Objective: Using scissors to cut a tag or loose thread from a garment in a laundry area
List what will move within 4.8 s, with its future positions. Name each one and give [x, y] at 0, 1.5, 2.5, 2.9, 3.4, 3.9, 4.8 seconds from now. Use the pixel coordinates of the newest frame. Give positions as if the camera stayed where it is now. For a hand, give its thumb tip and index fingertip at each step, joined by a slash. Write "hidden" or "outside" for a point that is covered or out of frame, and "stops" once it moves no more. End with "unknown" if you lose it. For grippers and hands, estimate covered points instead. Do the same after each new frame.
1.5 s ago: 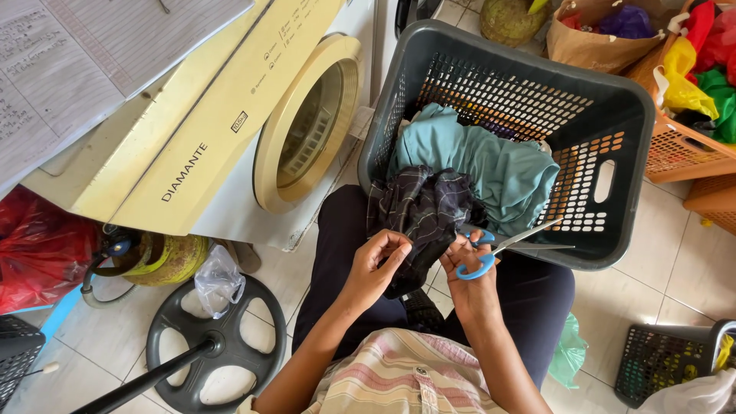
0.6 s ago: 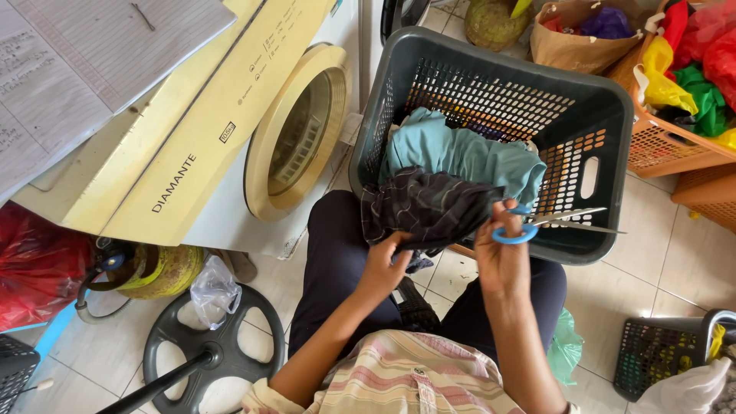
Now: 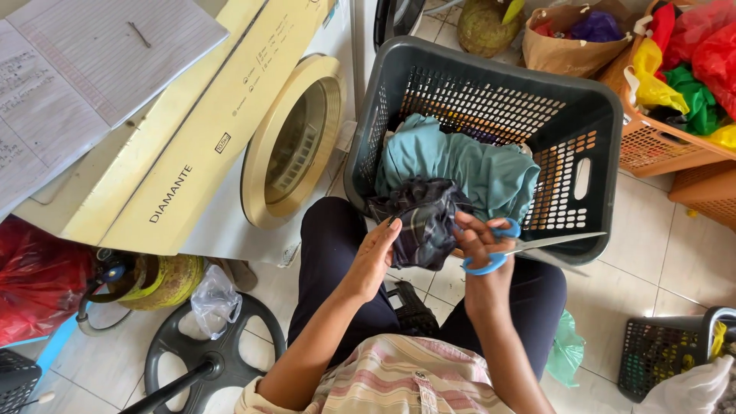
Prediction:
blue-handled scissors: [515, 247] [553, 209] [343, 156] [164, 68] [129, 52] [127, 41] [127, 41]
dark plaid garment: [421, 221] [410, 215] [383, 225] [398, 231] [380, 224] [383, 221] [446, 176]
left hand: [398, 223]/[418, 208] [341, 215]/[350, 206] [372, 276]/[370, 268] [381, 296]/[379, 281] [348, 260]/[349, 255] [344, 195]/[348, 187] [436, 93]/[432, 74]
right hand: [467, 234]/[493, 226] [512, 194]/[526, 193] [326, 177]/[366, 166] [204, 105]/[215, 89] [152, 62]/[155, 29] [374, 199]/[364, 177] [486, 207]/[477, 226]

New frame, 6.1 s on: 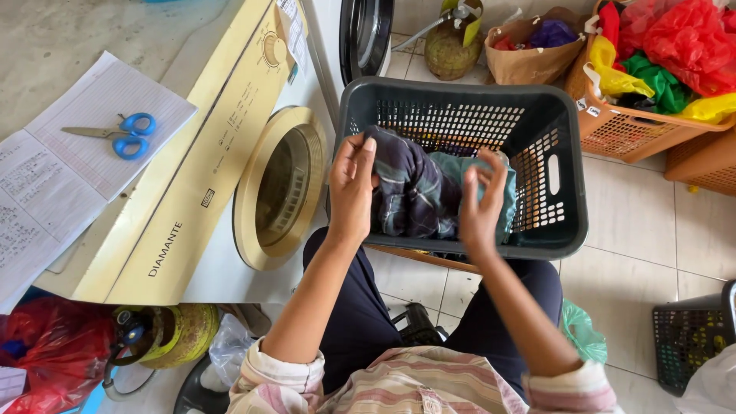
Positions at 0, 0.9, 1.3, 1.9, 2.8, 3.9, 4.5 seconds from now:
dark plaid garment: [408, 190] [400, 179] [413, 185] [445, 201] [399, 200] [421, 187] [384, 202]
left hand: [374, 142]/[383, 140] [305, 144]/[311, 142] [333, 155]/[332, 152] [417, 182]/[427, 185] [365, 158]/[370, 182] [378, 188]/[386, 188] [344, 173]/[353, 170]
right hand: [470, 170]/[480, 152] [492, 123]/[486, 121] [484, 118]/[481, 117] [460, 133]/[459, 123] [426, 168]/[418, 178] [442, 110]/[444, 124] [407, 191]/[406, 187]

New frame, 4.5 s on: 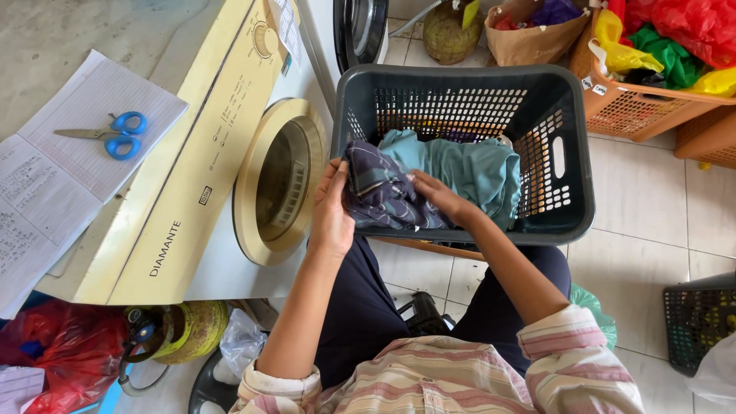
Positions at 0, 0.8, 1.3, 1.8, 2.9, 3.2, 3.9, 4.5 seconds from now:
dark plaid garment: [385, 192] [392, 188] [399, 178] [373, 200] [431, 194] [440, 194] [458, 194] [436, 197]
left hand: [343, 165]/[352, 161] [311, 169]/[315, 169] [348, 172]/[348, 174] [362, 173]/[355, 139] [393, 171]/[380, 148] [424, 190]/[417, 173] [416, 192]/[420, 193] [396, 190]/[397, 188]
right hand: [408, 180]/[408, 177] [463, 144]/[463, 156] [414, 145]/[404, 142] [336, 281]/[323, 271] [468, 133]/[459, 145] [468, 138]/[461, 153] [510, 131]/[503, 146] [488, 136]/[488, 150]

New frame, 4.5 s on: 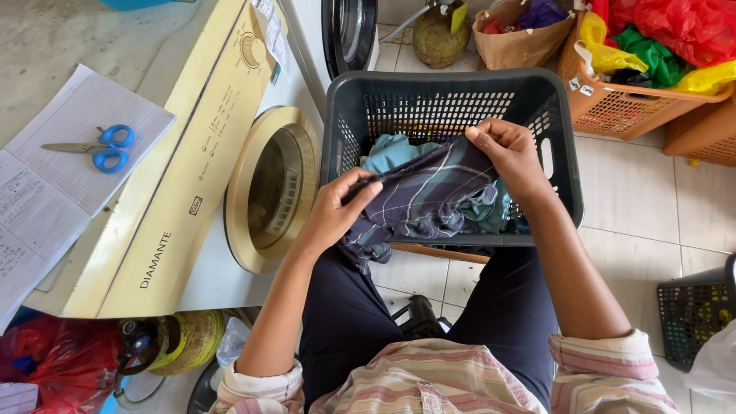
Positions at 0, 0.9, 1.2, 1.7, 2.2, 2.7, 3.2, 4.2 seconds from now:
dark plaid garment: [420, 195] [367, 193] [334, 185] [370, 184] [402, 177] [389, 175] [376, 175] [373, 155]
left hand: [380, 190]/[381, 188] [326, 145]/[346, 143] [279, 136]/[299, 126] [303, 136]/[319, 126] [406, 202]/[385, 171] [350, 156]/[361, 178] [313, 138]/[327, 166] [262, 107]/[286, 110]
right hand: [468, 132]/[469, 146] [434, 137]/[429, 123] [391, 209]/[390, 206] [427, 149]/[419, 164] [426, 130]/[414, 146] [428, 148]/[441, 128] [455, 165]/[448, 166] [476, 134]/[477, 120]

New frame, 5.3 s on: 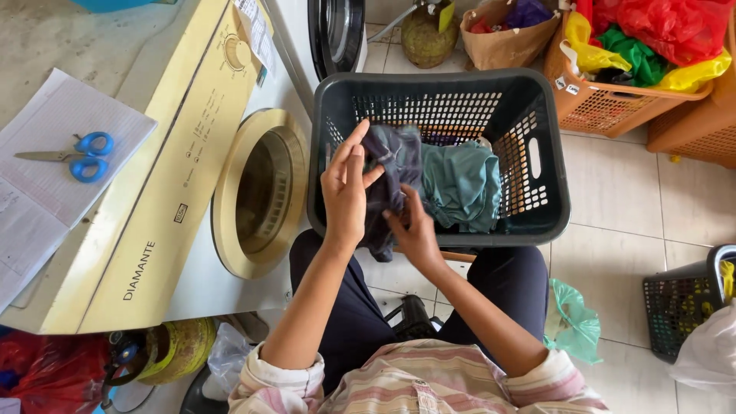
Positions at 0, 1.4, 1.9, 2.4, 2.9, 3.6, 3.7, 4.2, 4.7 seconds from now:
dark plaid garment: [391, 184] [421, 183] [390, 182] [408, 203] [418, 196] [378, 174] [394, 176] [446, 198] [459, 180]
left hand: [361, 151]/[365, 127] [390, 191]/[403, 191] [364, 169]/[370, 155] [427, 239]/[399, 194] [381, 194]/[393, 193] [314, 152]/[294, 119] [314, 154]/[273, 120] [419, 239]/[407, 184] [421, 225]/[419, 215]
right hand: [381, 213]/[397, 184] [465, 156]/[456, 133] [395, 236]/[400, 215] [454, 202]/[440, 213] [451, 153]/[451, 155] [442, 173]/[430, 160] [489, 158]/[465, 140] [512, 111]/[476, 124] [541, 118]/[531, 97]

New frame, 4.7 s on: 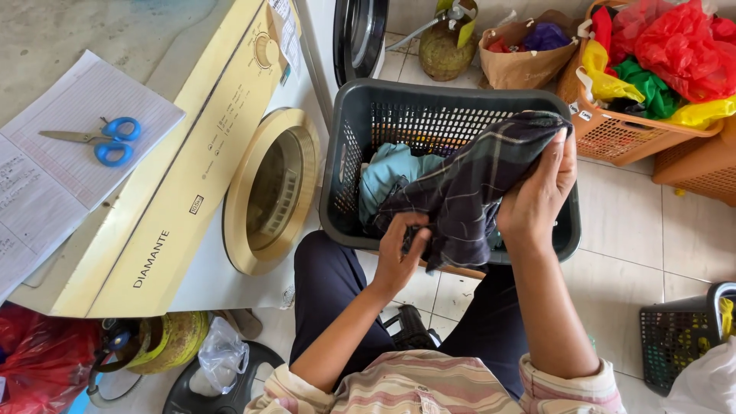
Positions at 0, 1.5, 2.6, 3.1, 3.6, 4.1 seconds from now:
dark plaid garment: [471, 190] [459, 189] [406, 174] [425, 205] [417, 233] [406, 228]
left hand: [429, 231]/[428, 221] [404, 212]/[402, 201] [356, 116]/[374, 91] [379, 172]/[396, 157] [435, 249]/[440, 238] [396, 212]/[409, 222]
right hand: [560, 135]/[551, 114] [503, 158]/[493, 158] [455, 198]/[488, 153] [473, 198]/[459, 195] [452, 212]/[445, 222] [412, 244]/[427, 221]

